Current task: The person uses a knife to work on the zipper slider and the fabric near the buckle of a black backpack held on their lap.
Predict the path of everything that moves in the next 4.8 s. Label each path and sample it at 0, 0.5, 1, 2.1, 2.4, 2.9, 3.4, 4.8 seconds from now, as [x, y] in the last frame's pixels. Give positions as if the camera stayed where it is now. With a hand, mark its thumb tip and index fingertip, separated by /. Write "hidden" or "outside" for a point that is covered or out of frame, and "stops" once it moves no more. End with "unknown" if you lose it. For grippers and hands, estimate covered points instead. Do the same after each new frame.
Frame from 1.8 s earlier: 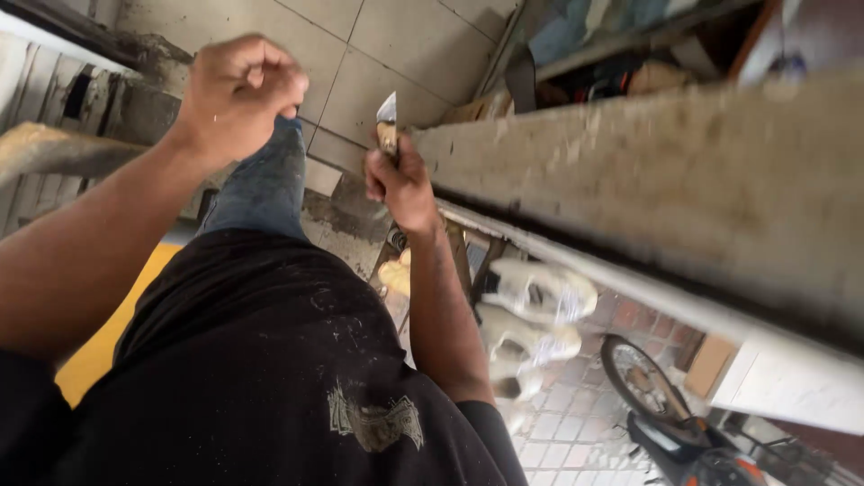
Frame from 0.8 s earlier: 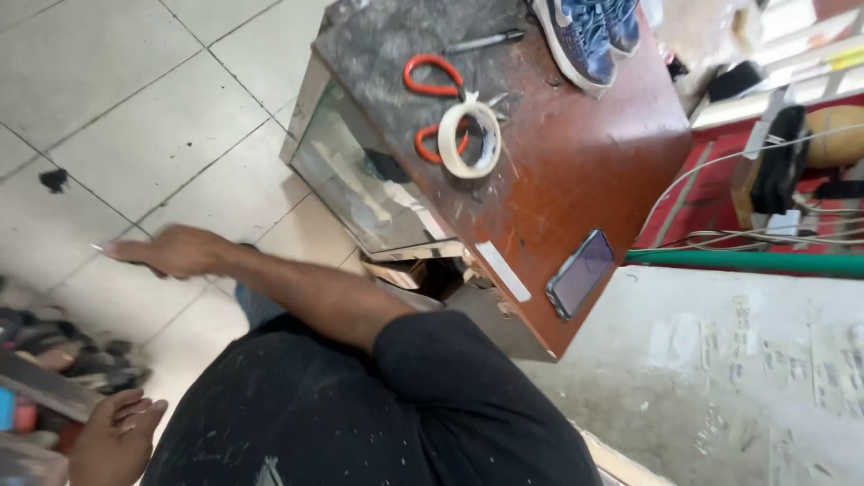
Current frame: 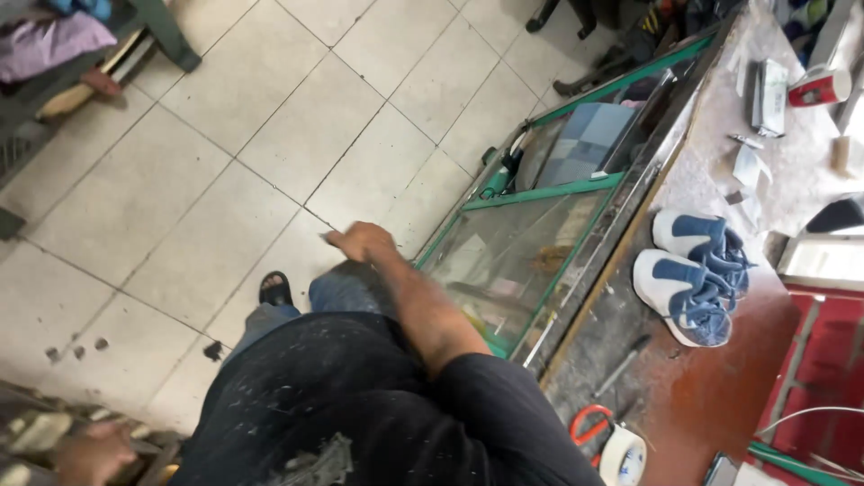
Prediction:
small wooden-handled knife: [333, 239] [435, 174] [493, 77] [592, 65] [610, 47] outside outside hidden
left hand: [142, 446]/[141, 415] [217, 162]/[204, 166] outside outside outside outside outside outside
right hand: [319, 231]/[351, 257] [428, 164]/[431, 187] [490, 69]/[486, 93] [585, 53]/[584, 57] [609, 34]/[605, 38] outside outside unknown

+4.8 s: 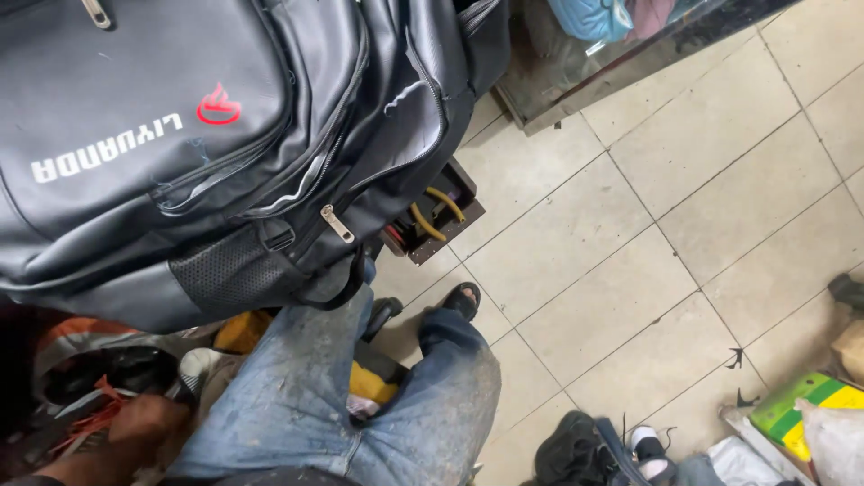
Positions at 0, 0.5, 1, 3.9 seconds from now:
small wooden-handled knife: hidden [461, 477] outside outside
black backpack with red logo: [223, 142] [223, 142] [223, 142] outside
left hand: [201, 407]/[179, 400] [193, 395]/[175, 396] [194, 412]/[186, 405] outside

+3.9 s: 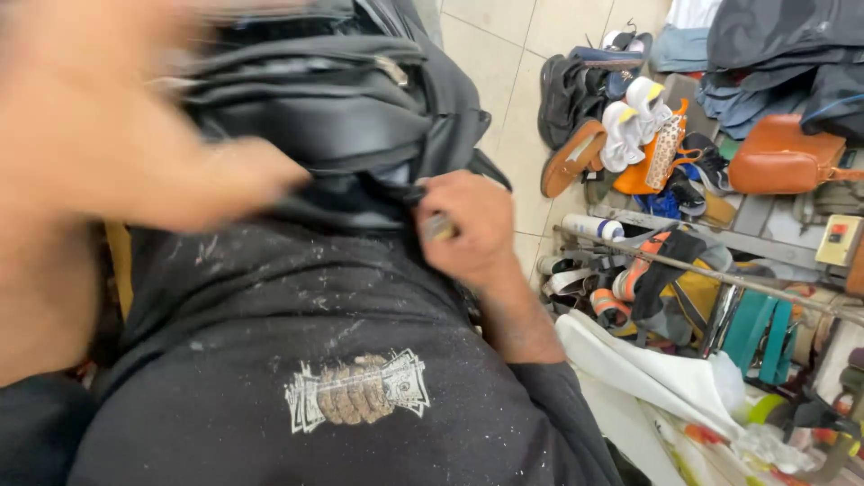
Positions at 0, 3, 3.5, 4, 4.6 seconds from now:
small wooden-handled knife: [440, 227] [405, 212] [436, 133] [433, 105] [446, 87]
black backpack with red logo: [331, 115] [364, 82] [371, 77] [379, 72] [346, 63]
left hand: [274, 139]/[278, 56] [275, 16]/[299, 8] unknown
right hand: [425, 203]/[423, 212] [419, 194]/[409, 200] [396, 131]/[417, 126] [376, 120]/[415, 118] [393, 101]/[429, 99]

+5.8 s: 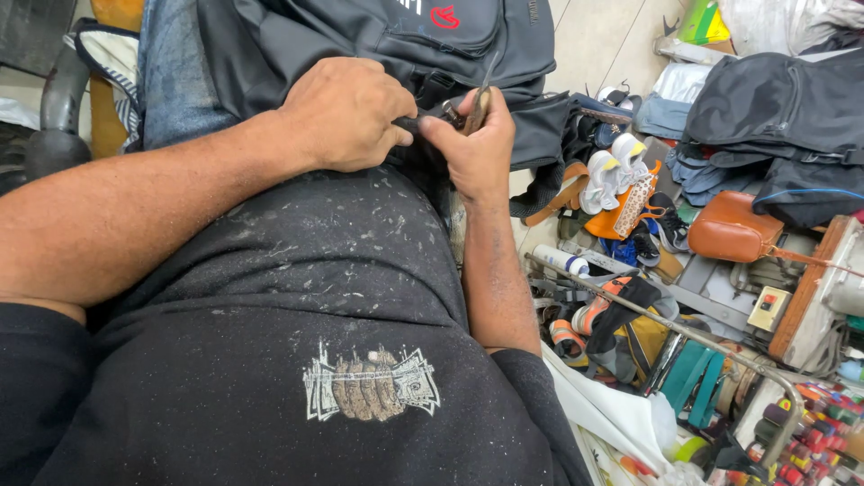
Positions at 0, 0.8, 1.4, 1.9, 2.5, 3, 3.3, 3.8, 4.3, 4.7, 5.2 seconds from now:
small wooden-handled knife: [478, 111] [475, 120] [483, 138] [478, 147] [489, 155] [446, 161] [439, 162] [494, 154] stops
black backpack with red logo: [398, 57] [390, 63] [396, 73] [399, 74] [396, 73] [387, 76] stops
left hand: [406, 140]/[389, 128] [400, 142]/[403, 122] [399, 147]/[404, 138] [396, 143]/[387, 143] [379, 139]/[398, 132] [381, 140]/[395, 132] [380, 143]/[392, 134] [378, 137]/[391, 133] [384, 145]/[404, 141] [378, 137]/[404, 140] [386, 132]/[403, 126]
right hand: [425, 122]/[465, 115] [427, 133]/[458, 124] [436, 156]/[465, 142] [433, 165]/[459, 147] [459, 145]/[463, 152] [406, 150]/[417, 155] [400, 152]/[410, 161] [453, 144]/[471, 148] stops

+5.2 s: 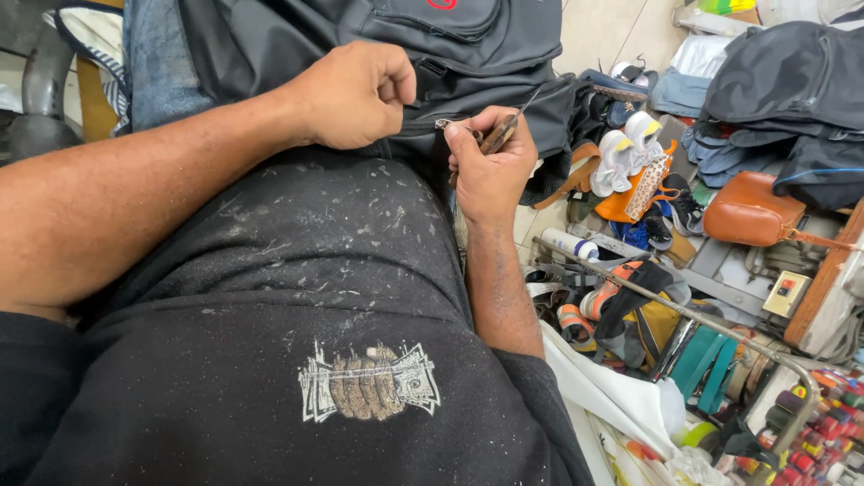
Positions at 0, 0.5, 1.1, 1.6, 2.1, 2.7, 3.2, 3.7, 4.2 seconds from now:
small wooden-handled knife: [501, 132] [512, 132] [505, 139] [476, 145] [461, 148] [562, 127] [498, 150] [444, 150] [534, 134]
left hand: [387, 115]/[406, 108] [387, 112]/[396, 103] [382, 109]/[393, 93] [373, 109]/[395, 86] [375, 109]/[394, 86] [368, 115]/[394, 94] [371, 113]/[397, 92] [372, 113]/[399, 90] [378, 120]/[396, 109]
right hand: [453, 125]/[475, 130] [464, 123]/[490, 126] [459, 131]/[483, 132] [428, 139]/[452, 140] [415, 144]/[433, 143] [516, 121]/[537, 126] [452, 140]/[472, 141] [408, 148]/[418, 154] [487, 129]/[512, 134]

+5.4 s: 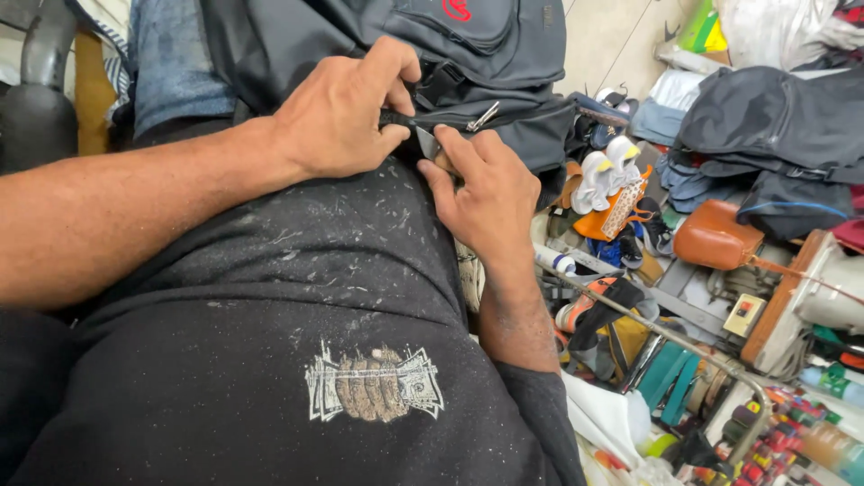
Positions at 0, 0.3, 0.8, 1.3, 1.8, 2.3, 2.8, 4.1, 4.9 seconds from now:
small wooden-handled knife: [440, 155] [436, 154] [430, 148] [447, 146] [427, 147] [434, 151] [427, 149] [470, 162] [497, 172]
left hand: [392, 132]/[406, 76] [392, 132]/[405, 75] [387, 131]/[404, 67] [387, 137]/[401, 62] [386, 137]/[402, 65] [387, 138]/[403, 67] [384, 138]/[403, 70] [380, 148]/[411, 103] [390, 158]/[355, 141]
right hand: [427, 163]/[441, 133] [425, 161]/[437, 131] [421, 156]/[432, 130] [427, 155]/[436, 133] [418, 151]/[431, 141] [426, 152]/[434, 140] [410, 148]/[433, 149] [438, 172]/[459, 148] [480, 152]/[489, 166]

